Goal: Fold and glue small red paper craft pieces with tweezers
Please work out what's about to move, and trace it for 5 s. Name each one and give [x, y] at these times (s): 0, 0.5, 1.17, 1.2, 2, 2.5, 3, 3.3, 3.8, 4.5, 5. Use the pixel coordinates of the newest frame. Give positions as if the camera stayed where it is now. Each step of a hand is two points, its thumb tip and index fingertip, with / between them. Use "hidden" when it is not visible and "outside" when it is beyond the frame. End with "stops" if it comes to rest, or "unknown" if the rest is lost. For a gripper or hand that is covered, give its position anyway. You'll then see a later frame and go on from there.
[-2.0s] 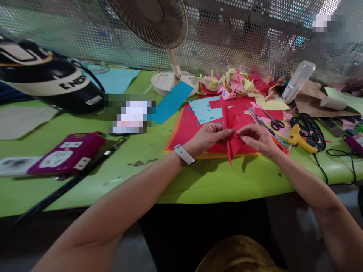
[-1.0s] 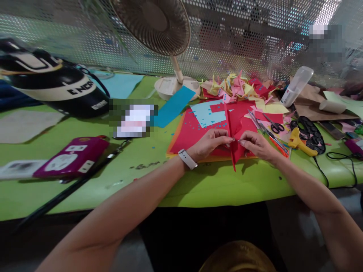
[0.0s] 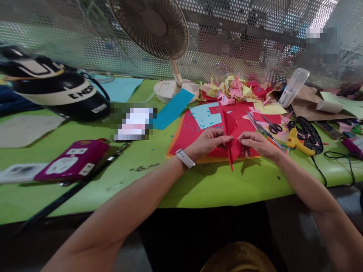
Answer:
red folded paper piece: [232, 136] [234, 137] [234, 138] [234, 138] [237, 139] [233, 130] [232, 127] [230, 124] stops
left hand: [234, 140]/[227, 144] [237, 142]/[226, 147] [238, 144]/[228, 148] [238, 144]/[228, 148] [239, 147]/[235, 150] [233, 134]/[229, 139] [232, 131]/[229, 134] [234, 133]/[232, 135] [234, 136]/[233, 137] stops
right hand: [239, 142]/[238, 145] [234, 147]/[239, 148] [235, 145]/[239, 148] [235, 144]/[238, 147] [239, 130]/[244, 136] [234, 150]/[226, 150] [235, 144]/[230, 144] [236, 139]/[236, 143] [237, 139]/[239, 143] stops

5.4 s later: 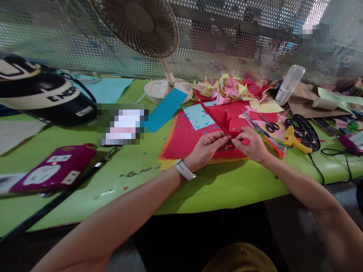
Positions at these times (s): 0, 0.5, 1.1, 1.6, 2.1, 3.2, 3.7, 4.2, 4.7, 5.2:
left hand: [232, 139]/[233, 139] [232, 137]/[232, 140] [228, 130]/[229, 133] [229, 132]/[227, 136] [220, 124]/[223, 130] [229, 134]/[227, 136] [230, 135]/[227, 137] [229, 135]/[228, 139] [228, 135]/[226, 143] [230, 135]/[227, 144]
right hand: [230, 139]/[234, 146] [229, 138]/[234, 145] [233, 135]/[236, 134] [228, 137]/[228, 140] [230, 137]/[230, 140] [230, 137]/[232, 141] [230, 137]/[231, 139] [231, 137]/[232, 140] [231, 139]/[230, 140] [230, 140]/[230, 143]

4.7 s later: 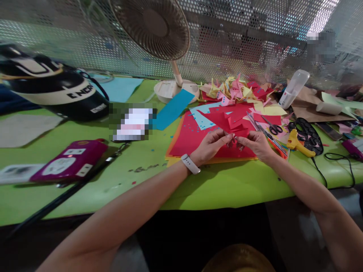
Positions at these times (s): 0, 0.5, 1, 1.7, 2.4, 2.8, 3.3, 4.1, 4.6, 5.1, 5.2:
red folded paper piece: [229, 123] [227, 123] [226, 122] [228, 124] [230, 124] [231, 123] [235, 119] [236, 137] [233, 130] [226, 125] [225, 126]
left hand: [234, 135]/[230, 143] [235, 136]/[232, 145] [233, 133]/[230, 141] [235, 134]/[231, 143] [235, 136]/[232, 144] [231, 131]/[231, 143] [232, 128]/[232, 134] [235, 143]/[234, 141] [221, 122]/[222, 118] [232, 128]/[232, 134] [232, 129]/[233, 133]
right hand: [236, 139]/[235, 141] [235, 140]/[234, 143] [237, 138]/[236, 144] [239, 136]/[238, 145] [242, 135]/[241, 151] [241, 135]/[242, 144] [239, 144]/[241, 154] [244, 138]/[237, 140] [245, 133]/[244, 137] [233, 141]/[237, 142] [232, 143]/[234, 144]

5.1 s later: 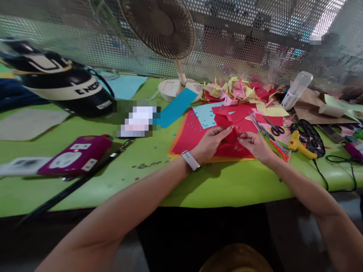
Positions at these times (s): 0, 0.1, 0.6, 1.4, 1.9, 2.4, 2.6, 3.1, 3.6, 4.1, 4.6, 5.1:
red folded paper piece: [229, 125] [227, 126] [217, 125] [227, 127] [227, 129] [229, 130] [229, 130] [229, 131] [228, 132] [226, 132] [222, 128] [223, 128]
left hand: [235, 128]/[235, 134] [235, 128]/[235, 133] [225, 120]/[224, 125] [235, 129]/[232, 135] [237, 130]/[239, 134] [241, 138]/[243, 137] [243, 138]/[242, 140] [242, 139]/[243, 140] [240, 138]/[239, 139] [240, 136]/[238, 138] [235, 128]/[233, 129] [236, 131]/[236, 130]
right hand: [235, 141]/[239, 142] [234, 143]/[236, 144] [241, 141]/[239, 140] [237, 148]/[233, 147] [238, 138]/[242, 144] [240, 136]/[242, 143] [240, 136]/[242, 143] [240, 137]/[241, 143] [240, 138]/[241, 144] [238, 140]/[240, 145] [239, 134]/[238, 136] [234, 139]/[235, 139]

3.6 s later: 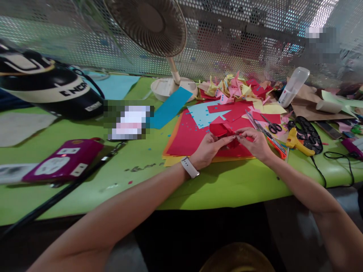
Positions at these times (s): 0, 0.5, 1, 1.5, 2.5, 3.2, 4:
red folded paper piece: [224, 131] [222, 132] [218, 127] [218, 128] [219, 128] [218, 127] [221, 124]
left hand: [236, 137]/[235, 138] [236, 136]/[234, 137] [230, 127]/[229, 128] [232, 130]/[232, 129] [231, 128]/[230, 127] [228, 126]/[228, 126] [226, 125]/[227, 125]
right hand: [236, 137]/[238, 143] [234, 139]/[237, 144] [235, 133]/[234, 135] [230, 138]/[232, 139] [231, 137]/[232, 142] [230, 139]/[230, 144] [237, 132]/[237, 136]

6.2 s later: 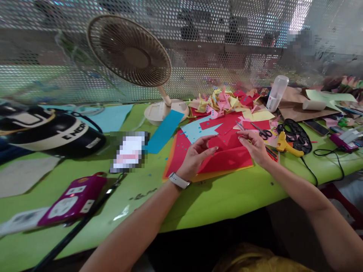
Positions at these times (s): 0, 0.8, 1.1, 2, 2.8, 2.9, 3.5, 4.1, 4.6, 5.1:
red folded paper piece: [226, 141] [215, 149] [212, 153] [217, 153] [217, 154] [218, 153] [226, 155] [225, 153] [215, 143] [216, 145]
yellow hot glue gun: [285, 144] [285, 144] [285, 144] [281, 143] [291, 131] [290, 125] [246, 126] [244, 129] [257, 124] [257, 124]
right hand: [239, 139]/[236, 134] [226, 155]/[227, 143] [218, 168]/[215, 150] [289, 152]/[283, 142] [286, 129]/[283, 132] [281, 125]/[277, 128] [236, 146]/[237, 135] [237, 144]/[240, 142] [246, 133]/[247, 128] [245, 133]/[247, 128]

